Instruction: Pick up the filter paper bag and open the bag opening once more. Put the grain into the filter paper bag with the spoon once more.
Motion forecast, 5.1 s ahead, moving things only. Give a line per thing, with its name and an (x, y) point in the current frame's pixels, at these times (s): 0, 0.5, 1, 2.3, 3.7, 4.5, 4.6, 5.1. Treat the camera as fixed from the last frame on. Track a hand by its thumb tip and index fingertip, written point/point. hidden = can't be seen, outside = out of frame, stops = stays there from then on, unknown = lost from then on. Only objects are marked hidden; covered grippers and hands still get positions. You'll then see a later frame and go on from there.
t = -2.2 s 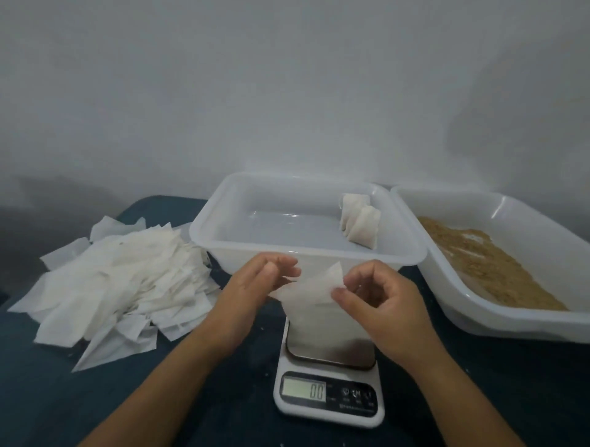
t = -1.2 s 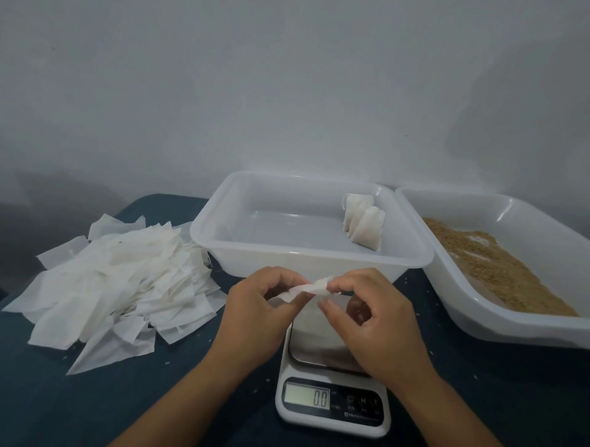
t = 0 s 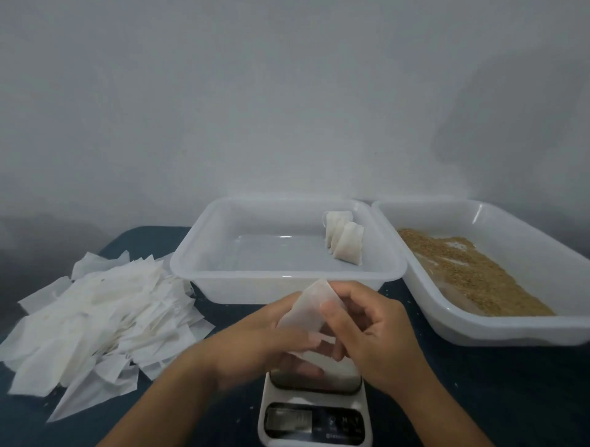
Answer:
white filter paper bag: (309, 315) (308, 320) (323, 295) (308, 293) (299, 289) (310, 304) (311, 305) (315, 317)
clear plastic scoop: (449, 288) (449, 288) hidden (477, 282) (448, 213) (376, 301) (371, 302) (360, 308)
left hand: (326, 336)/(342, 307) (321, 348)/(339, 341) (346, 312)/(342, 289) (326, 302)/(321, 291) (322, 299)/(317, 289) (327, 315)/(319, 301) (328, 318)/(319, 302) (335, 324)/(325, 311)
right hand: (325, 298)/(314, 294) (318, 319)/(321, 347) (421, 240)/(399, 250) (516, 273)/(526, 276) (472, 232)/(489, 258) (456, 305)/(471, 311) (451, 307)/(468, 312) (430, 301)/(453, 299)

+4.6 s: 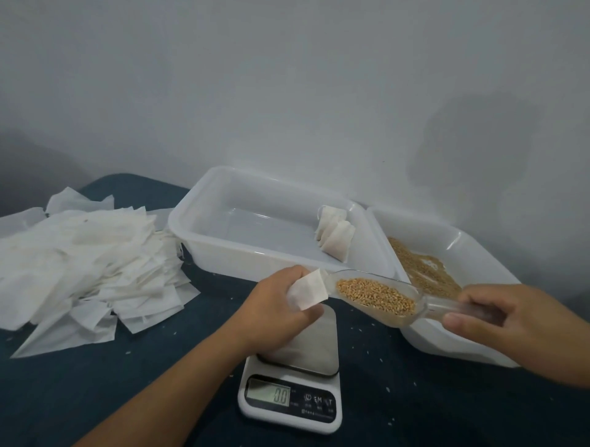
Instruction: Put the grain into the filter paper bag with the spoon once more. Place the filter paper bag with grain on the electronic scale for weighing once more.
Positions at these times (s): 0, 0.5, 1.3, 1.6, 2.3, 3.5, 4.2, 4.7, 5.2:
white filter paper bag: (309, 290) (312, 302) (312, 300) (308, 296) (304, 290) (283, 286) (302, 313) (325, 300) (310, 322)
clear plastic scoop: (387, 299) (380, 302) (369, 289) (364, 284) (372, 285) (438, 244) (323, 198) (351, 211) (315, 237)
left hand: (323, 306)/(318, 289) (329, 313)/(324, 299) (332, 310)/(328, 293) (329, 306)/(325, 289) (327, 297)/(319, 289) (304, 261)/(317, 262) (330, 292)/(353, 294) (317, 294)/(314, 296) (287, 304)/(289, 304)
right hand: (457, 317)/(456, 324) (442, 308)/(447, 310) (429, 281)/(428, 285) (422, 274)/(423, 280) (441, 287)/(444, 296) (477, 286)/(465, 310) (323, 285)/(338, 278) (342, 283)/(359, 284) (314, 304)/(333, 301)

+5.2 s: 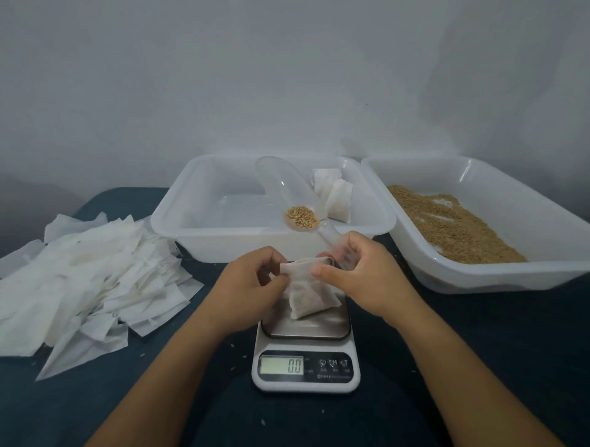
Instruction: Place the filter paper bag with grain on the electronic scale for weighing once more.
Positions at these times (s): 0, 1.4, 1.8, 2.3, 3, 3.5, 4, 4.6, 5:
white filter paper bag: (311, 289) (307, 285) (309, 284) (312, 278) (314, 278) (362, 197) (411, 171) (419, 170) (418, 170)
clear plastic scoop: (297, 203) (410, 150) (439, 216) (434, 229) (439, 239) stops
left hand: (285, 276)/(286, 277) (279, 262)/(277, 271) (283, 266)/(281, 272) (292, 261)/(292, 267) (303, 261)/(303, 267) (364, 214)/(362, 203) (417, 183)/(405, 165) stops
right hand: (311, 271)/(330, 263) (422, 180)/(423, 195) (449, 230)/(468, 242) (437, 249)/(459, 257) (313, 265)/(313, 252) (373, 170)/(374, 178) (435, 166)/(431, 178) (441, 173)/(434, 182) (441, 175)/(432, 183)

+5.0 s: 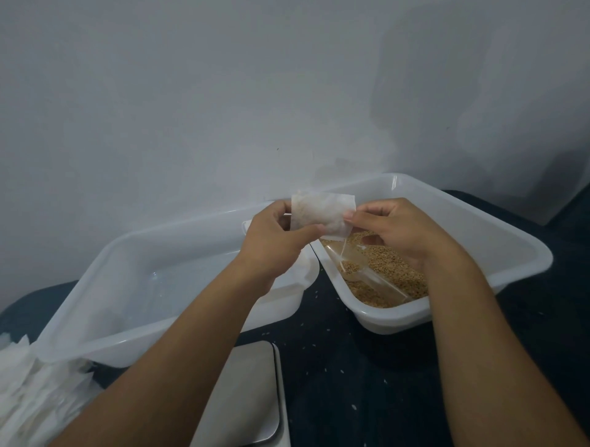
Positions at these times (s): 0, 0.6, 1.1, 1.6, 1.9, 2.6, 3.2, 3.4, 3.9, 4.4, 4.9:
white filter paper bag: (322, 215) (317, 214) (294, 264) (181, 359) (192, 387) (216, 375) (216, 375) (215, 375) (210, 380) (154, 387) (143, 385)
left hand: (322, 227)/(311, 210) (319, 231)/(309, 212) (281, 283)/(275, 265) (169, 357)/(186, 352) (182, 375)/(177, 388) (173, 375)/(171, 364) (175, 371)/(175, 365) (181, 371)/(180, 367) (177, 369)/(170, 359) (155, 371)/(171, 376) (143, 371)/(130, 346)
right hand: (344, 215)/(341, 223) (341, 208)/(341, 219) (286, 243)/(290, 242) (194, 343)/(170, 308) (202, 358)/(184, 340) (226, 351)/(216, 324) (241, 342)/(249, 335) (230, 341)/(265, 354) (217, 349)/(227, 356) (178, 358)/(188, 366) (179, 342)/(175, 346)

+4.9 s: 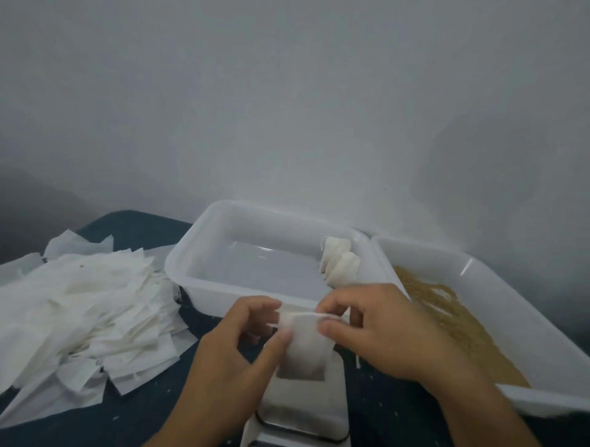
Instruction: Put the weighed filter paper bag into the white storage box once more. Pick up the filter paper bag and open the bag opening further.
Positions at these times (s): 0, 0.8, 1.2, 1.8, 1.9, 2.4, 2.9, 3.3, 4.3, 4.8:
white filter paper bag: (305, 346) (343, 273) (348, 275) stops
white filter paper bag: hidden hidden (15, 357) (15, 357) (15, 357) (116, 358) (223, 359) (313, 360) (302, 327) (299, 347)
left hand: (288, 332)/(280, 307) (280, 340)/(275, 322) (285, 345)/(284, 326) unknown
right hand: (316, 322)/(316, 325) (357, 265)/(355, 263) (317, 231)/(312, 204) unknown

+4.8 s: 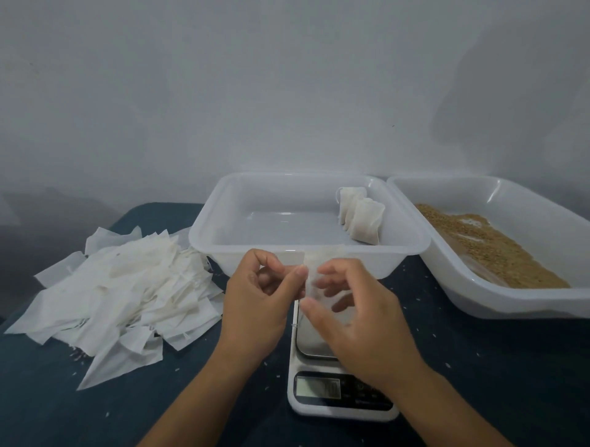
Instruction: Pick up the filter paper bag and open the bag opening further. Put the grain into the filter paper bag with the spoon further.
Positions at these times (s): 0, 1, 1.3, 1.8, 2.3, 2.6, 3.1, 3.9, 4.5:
clear plastic scoop: (472, 264) (472, 264) (472, 264) (472, 264) (472, 264) (472, 264) (472, 264) (461, 246) (477, 240)
white filter paper bag: (323, 281) (320, 318) (333, 326) (356, 302) (367, 297) (372, 300) (392, 289) (358, 274) (355, 273)
left hand: (302, 267)/(281, 273) (310, 282)/(306, 265) (332, 256)/(323, 251) (365, 299)/(388, 293) (390, 321)/(405, 310) (393, 327)/(407, 308) (414, 318)/(428, 296) (382, 290)/(370, 275) (377, 286)/(365, 276)
right hand: (305, 300)/(317, 271) (338, 320)/(339, 320) (338, 300)/(342, 301) (370, 266)/(368, 270) (389, 265)/(382, 277) (387, 296)/(373, 312) (413, 281)/(395, 290) (465, 272)/(477, 273) (512, 237)/(525, 240)

